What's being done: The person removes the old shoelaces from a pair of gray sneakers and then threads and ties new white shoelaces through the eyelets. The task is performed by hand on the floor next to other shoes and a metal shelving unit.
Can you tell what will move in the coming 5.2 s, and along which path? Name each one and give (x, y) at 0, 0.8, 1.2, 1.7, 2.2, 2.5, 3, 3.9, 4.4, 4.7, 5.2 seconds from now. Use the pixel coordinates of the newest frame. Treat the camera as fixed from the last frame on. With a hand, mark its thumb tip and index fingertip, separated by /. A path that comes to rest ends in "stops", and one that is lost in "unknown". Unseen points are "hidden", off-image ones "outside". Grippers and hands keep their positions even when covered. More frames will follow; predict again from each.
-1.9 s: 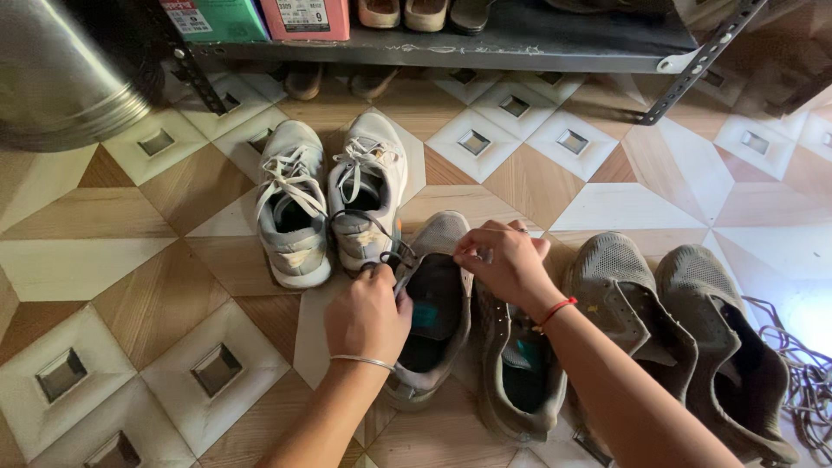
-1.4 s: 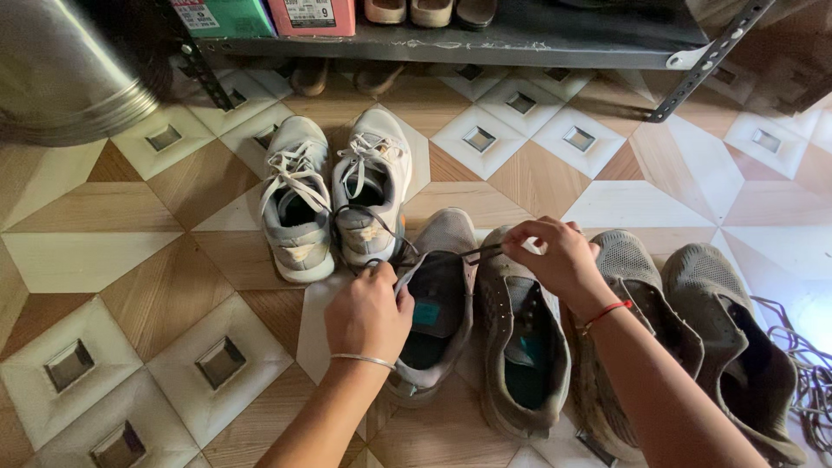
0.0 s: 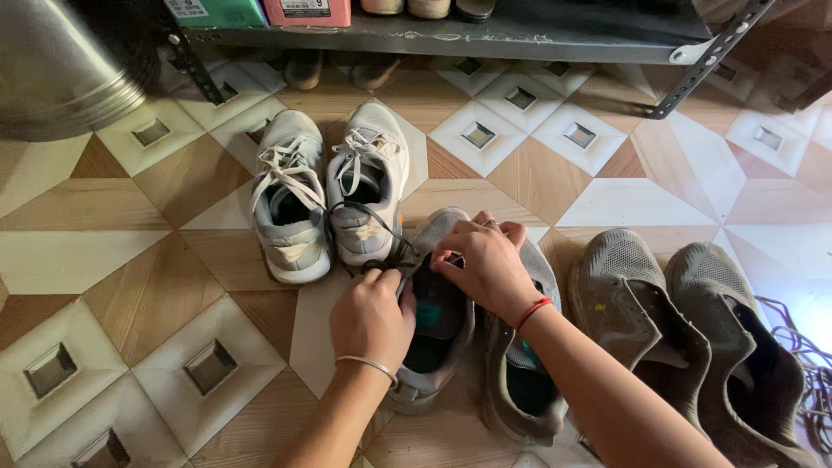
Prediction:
dark gray shoelace: (413, 257) (456, 254) (476, 257) (471, 256) (429, 262) (424, 257) (453, 253) (472, 253) (437, 256) (410, 252) (410, 251)
right hand: (436, 269)/(439, 264) (510, 250)/(514, 241) (556, 246)/(558, 236) (506, 255)/(510, 242) (440, 272)/(441, 257) (444, 267)/(445, 263) (479, 251)/(483, 246) (550, 241)/(555, 234) (455, 262)/(458, 249) (437, 273)/(432, 268) (441, 266)/(445, 261)

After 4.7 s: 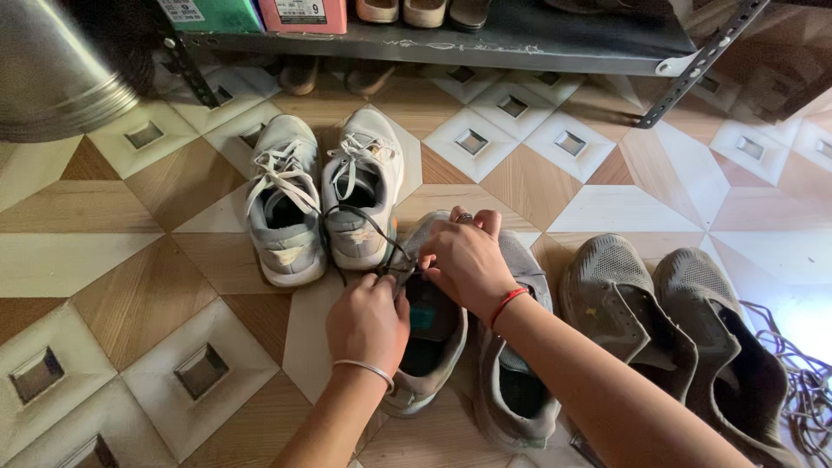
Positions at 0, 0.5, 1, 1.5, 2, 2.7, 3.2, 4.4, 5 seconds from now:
dark gray shoelace: (406, 257) (406, 257) (463, 258) (485, 258) (472, 269) (411, 260) (410, 258) (465, 267) (434, 258)
left hand: (402, 291)/(393, 295) (403, 289)/(393, 294) (404, 291)/(393, 300) (407, 290)/(394, 299) (410, 291)/(395, 291) (404, 283)/(397, 289) (410, 283)/(401, 286) (408, 278)/(400, 290) (410, 275)/(403, 289)
right hand: (432, 278)/(427, 273) (436, 271)/(441, 266) (489, 252)/(492, 250) (531, 258)/(534, 251) (480, 268)/(481, 261) (425, 274)/(428, 267) (425, 273)/(430, 266) (480, 269)/(483, 258) (423, 275)/(431, 250)

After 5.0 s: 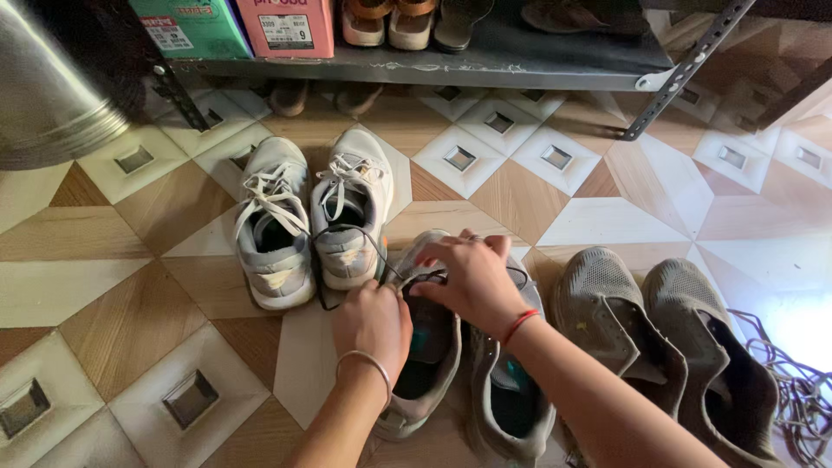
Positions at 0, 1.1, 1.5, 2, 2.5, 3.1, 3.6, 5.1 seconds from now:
dark gray shoelace: (422, 276) (436, 274) (464, 283) (473, 283) (418, 275) (407, 276) (450, 262) (413, 275)
right hand: (412, 293)/(420, 268) (470, 281)/(455, 280) (481, 279)/(477, 274) (513, 285)/(510, 275) (425, 297)/(432, 272) (424, 296)/(426, 277) (460, 298)/(468, 295) (427, 292)/(429, 281)

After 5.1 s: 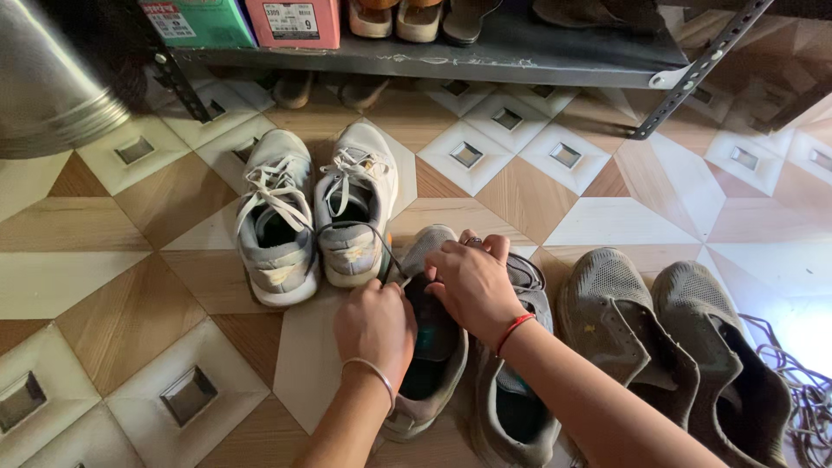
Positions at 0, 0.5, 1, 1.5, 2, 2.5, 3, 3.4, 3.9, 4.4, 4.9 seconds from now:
dark gray shoelace: (419, 274) (436, 274) (469, 282) (488, 282) (475, 280) (516, 270) (527, 277) (470, 273) (497, 281) (495, 277) (503, 279)
left hand: (400, 297)/(396, 309) (401, 294)/(395, 308) (399, 292)/(393, 307) (399, 293)/(395, 307) (398, 295)/(394, 309) (399, 299)/(398, 308) (401, 302)/(394, 310) (399, 296)/(396, 309) (401, 294)/(394, 308) (427, 279)/(420, 275) (460, 267)/(449, 268)
right hand: (433, 292)/(435, 280) (458, 285)/(450, 281) (515, 298)/(497, 272) (577, 283)/(559, 280) (505, 277)/(504, 270) (434, 294)/(440, 281) (456, 299)/(444, 285) (491, 307)/(478, 288) (559, 291)/(552, 286) (531, 327)/(525, 320) (462, 336)/(484, 339)

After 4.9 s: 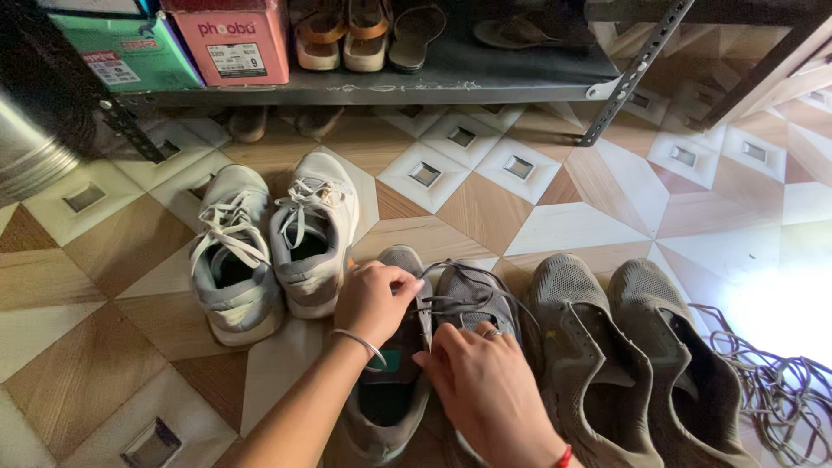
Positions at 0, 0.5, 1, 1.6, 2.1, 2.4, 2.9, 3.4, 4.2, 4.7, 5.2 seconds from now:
dark gray shoelace: (462, 291) (459, 289) (450, 287) (432, 277) (439, 264) (438, 258) (423, 265) (420, 266) (412, 260) (397, 248) (398, 256)
left hand: (418, 283)/(408, 285) (425, 289)/(414, 287) (410, 268)/(396, 273) (391, 241)/(376, 242) (371, 208)/(357, 211) (360, 190)/(345, 192) (395, 271)/(399, 252) (402, 301)/(400, 292) (370, 236)/(363, 239) (338, 195)/(322, 200) (366, 253)/(365, 236)
right hand: (417, 355)/(440, 355) (416, 355)/(441, 361) (431, 368)/(444, 371) (442, 380)/(447, 384) (442, 380)/(447, 382) (441, 373)/(447, 375) (420, 345)/(443, 348) (425, 340)/(443, 354) (430, 344)/(444, 359) stops

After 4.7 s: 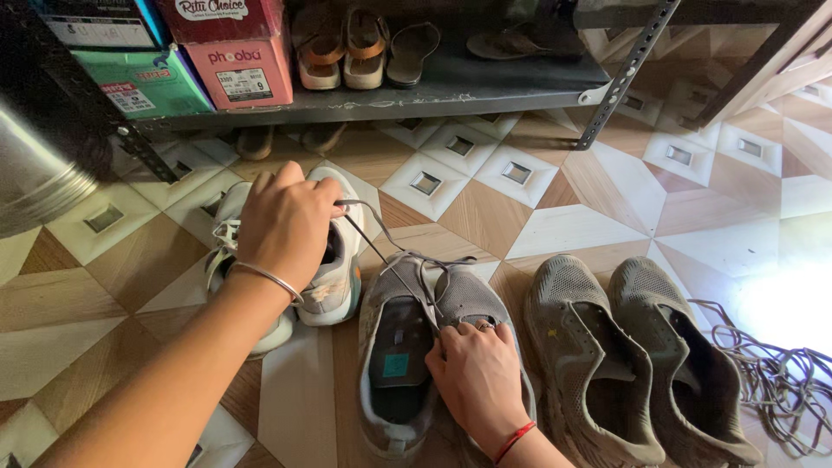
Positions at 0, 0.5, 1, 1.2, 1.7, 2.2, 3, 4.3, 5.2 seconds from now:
dark gray shoelace: (399, 252) (401, 260) (405, 258) (405, 258) (410, 262) (404, 264) (389, 261) (389, 257) (382, 256)
left hand: (342, 204)/(328, 209) (371, 259)/(369, 243) (413, 308)/(403, 298) (414, 306)/(402, 303) (386, 268)/(377, 268) (373, 250)/(360, 249) (358, 250)/(350, 238) (404, 295)/(404, 302) (356, 289)/(364, 294)

